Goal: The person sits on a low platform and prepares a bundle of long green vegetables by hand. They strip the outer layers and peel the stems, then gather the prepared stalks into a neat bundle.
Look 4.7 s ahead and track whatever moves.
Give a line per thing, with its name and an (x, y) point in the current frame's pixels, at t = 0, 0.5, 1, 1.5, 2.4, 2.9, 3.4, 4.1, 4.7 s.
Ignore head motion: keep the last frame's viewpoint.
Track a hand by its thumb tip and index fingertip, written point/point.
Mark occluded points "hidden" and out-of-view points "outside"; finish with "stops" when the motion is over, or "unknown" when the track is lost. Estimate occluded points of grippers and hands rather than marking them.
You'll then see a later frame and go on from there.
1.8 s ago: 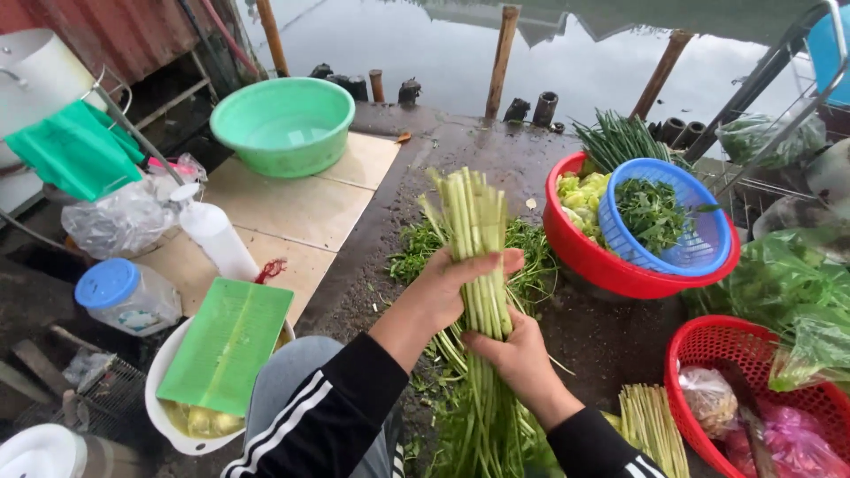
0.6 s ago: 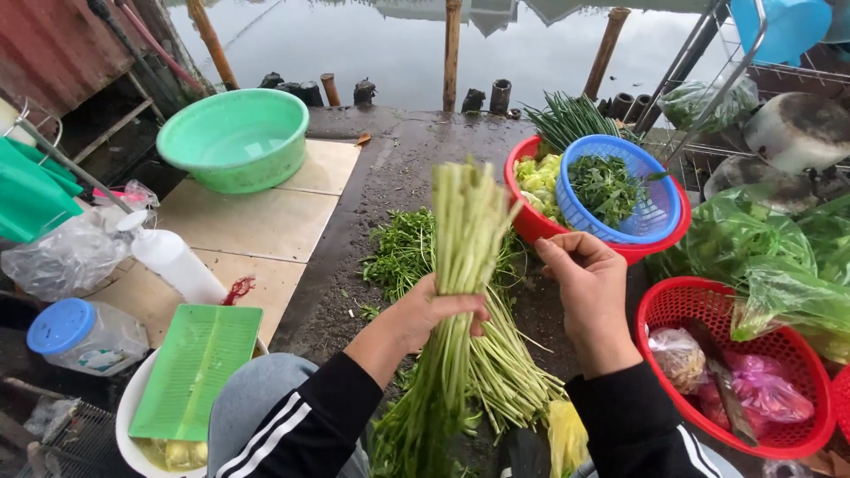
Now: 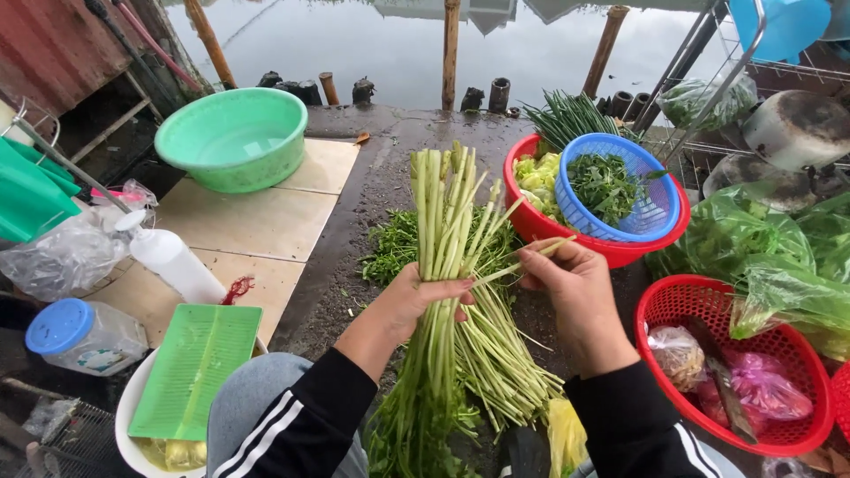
bundle of long green leafy stalks: (438, 303) (424, 300) (434, 313) (420, 308) (447, 319) (447, 307) (447, 311) stops
left hand: (476, 287)/(470, 279) (466, 290)/(459, 280) (471, 314)/(464, 304) (462, 309)/(454, 299) (484, 325)/(479, 315) (484, 288)/(480, 286) (493, 303)/(485, 297) (489, 312)/(478, 304) (486, 317)/(476, 307)
right hand: (518, 251)/(523, 249) (547, 273)/(539, 267) (536, 267)/(531, 259) (603, 233)/(594, 222) (530, 253)/(531, 247) (531, 241)/(534, 261) (524, 244)/(537, 254) (545, 244)/(548, 211) (545, 240)/(550, 241)

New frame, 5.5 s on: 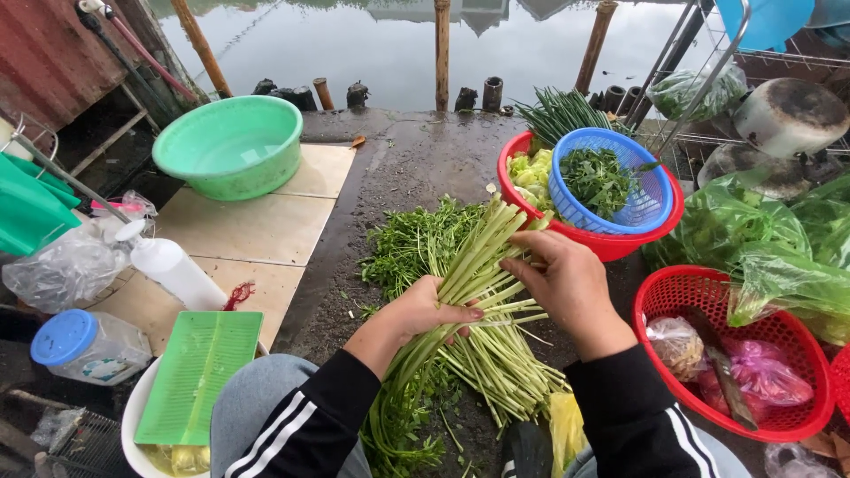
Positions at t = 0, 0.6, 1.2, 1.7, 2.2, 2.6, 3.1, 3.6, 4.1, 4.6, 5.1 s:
bundle of long green leafy stalks: (448, 305) (448, 302) (449, 302) (448, 302) (444, 302) (446, 302) (438, 309) (431, 303) (428, 306) (435, 306) (437, 307)
left hand: (481, 317)/(472, 306) (483, 306)/(473, 299) (482, 302)/(471, 297) (483, 303)/(472, 297) (482, 299)/(471, 293) (484, 300)/(474, 294) (477, 315)/(468, 306) (467, 316)/(461, 308) (467, 316)/(459, 309) (470, 317)/(460, 308) (470, 327)/(461, 316)
right hand: (505, 263)/(509, 239) (521, 230)/(524, 240) (508, 244)/(510, 268) (502, 255)/(504, 229) (504, 239)/(505, 252) (511, 229)/(516, 241) (570, 218)/(572, 196) (540, 268)/(532, 261) (584, 220)/(571, 214) (544, 246)/(544, 243) (539, 267)/(531, 256)

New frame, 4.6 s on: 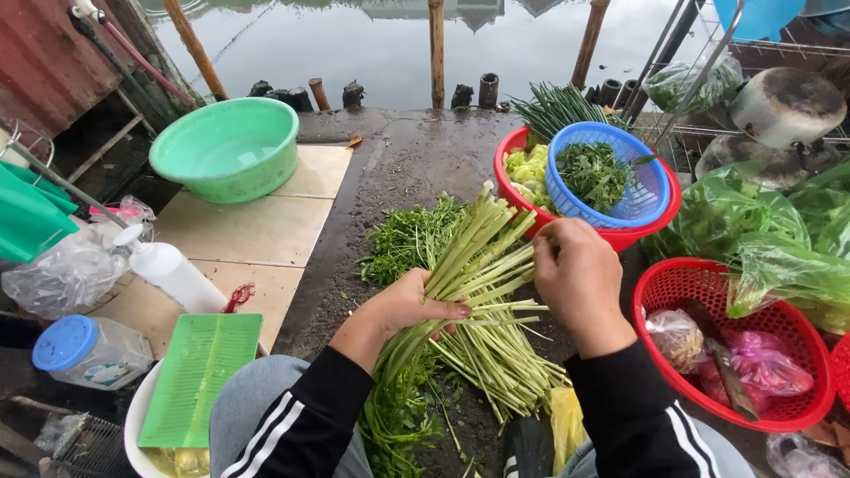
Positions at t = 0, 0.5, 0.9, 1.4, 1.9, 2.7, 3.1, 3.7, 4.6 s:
bundle of long green leafy stalks: (433, 303) (435, 304) (433, 304) (416, 284) (428, 293) (429, 295) (430, 295) (449, 303) (449, 307)
left hand: (468, 313)/(459, 304) (468, 323)/(459, 313) (467, 317)/(459, 307) (447, 269)/(436, 266) (466, 288)/(458, 273) (467, 286)/(456, 272) (468, 287)/(457, 273) (480, 285)/(477, 273) (481, 296)/(476, 289)
right hand: (540, 241)/(540, 238) (535, 262)/(527, 251) (532, 256)/(528, 252) (490, 324)/(473, 322) (473, 277)/(475, 248) (521, 228)/(511, 238) (500, 239)/(495, 253) (486, 242)/(475, 244) (519, 232)/(499, 244)

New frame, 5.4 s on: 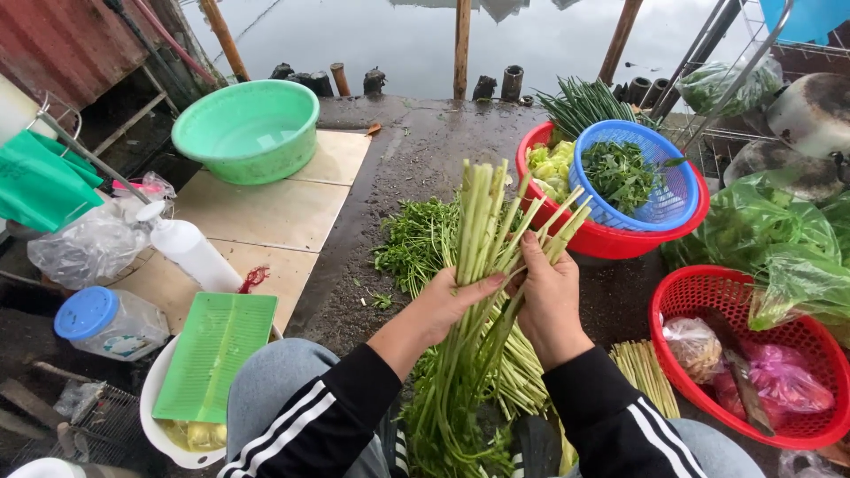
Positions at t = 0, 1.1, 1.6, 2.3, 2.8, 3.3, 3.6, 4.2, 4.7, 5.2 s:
bundle of long green leafy stalks: (471, 299) (471, 313) (461, 303) (466, 298) (450, 286) (449, 286) (451, 286) (451, 287) (468, 292) (469, 294)
left hand: (504, 276)/(498, 280) (515, 314)/(505, 303) (505, 301)/(493, 292) (498, 301)/(490, 285) (480, 288)/(461, 271) (475, 284)/(460, 269) (479, 285)/(463, 270) (482, 285)/(465, 269) (495, 288)/(488, 273) (496, 297)/(490, 283)
right hand: (526, 230)/(516, 236) (538, 230)/(557, 215) (540, 249)/(544, 244) (528, 237)/(531, 239) (515, 250)/(552, 204) (507, 245)/(552, 207) (502, 246)/(525, 229) (563, 220)/(565, 221) (520, 234)/(529, 221) (512, 246)/(528, 231)

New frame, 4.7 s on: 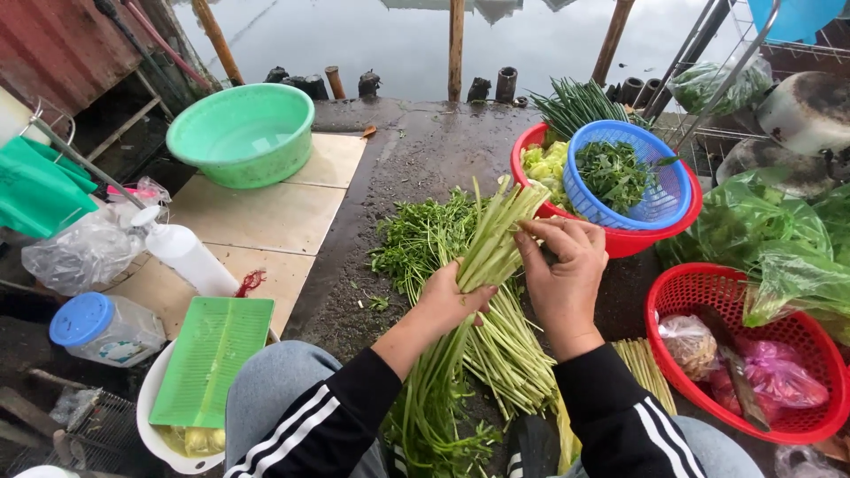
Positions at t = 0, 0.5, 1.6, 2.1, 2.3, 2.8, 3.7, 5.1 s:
bundle of long green leafy stalks: (465, 292) (465, 294) (467, 306) (461, 301) (461, 300) (464, 303) (455, 299) (423, 277)
left hand: (492, 289)/(485, 274) (492, 297)/(486, 283) (506, 306)/(499, 297) (500, 297)/(494, 287) (497, 296)/(489, 289) (504, 306)/(496, 299) (492, 308)/(490, 287) (450, 277)/(442, 241)
right hand: (515, 234)/(523, 222) (507, 247)/(523, 231) (521, 237)/(531, 204) (480, 268)/(483, 255) (522, 235)/(516, 236) (522, 237)/(523, 242) (473, 282)/(470, 279) (560, 233)/(567, 252)

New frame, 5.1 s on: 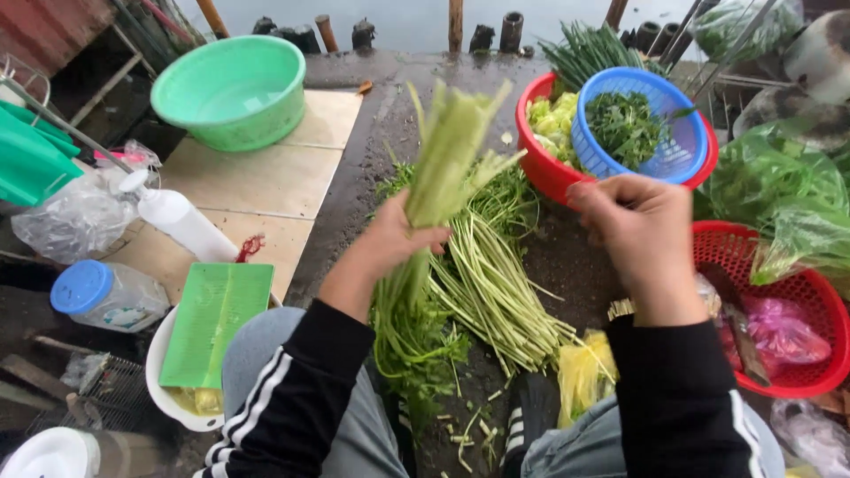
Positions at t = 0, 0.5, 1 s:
bundle of long green leafy stalks: (422, 239) (369, 176) (485, 234)
left hand: (451, 239)/(442, 201) (414, 136)/(396, 118) (511, 253)/(514, 250)

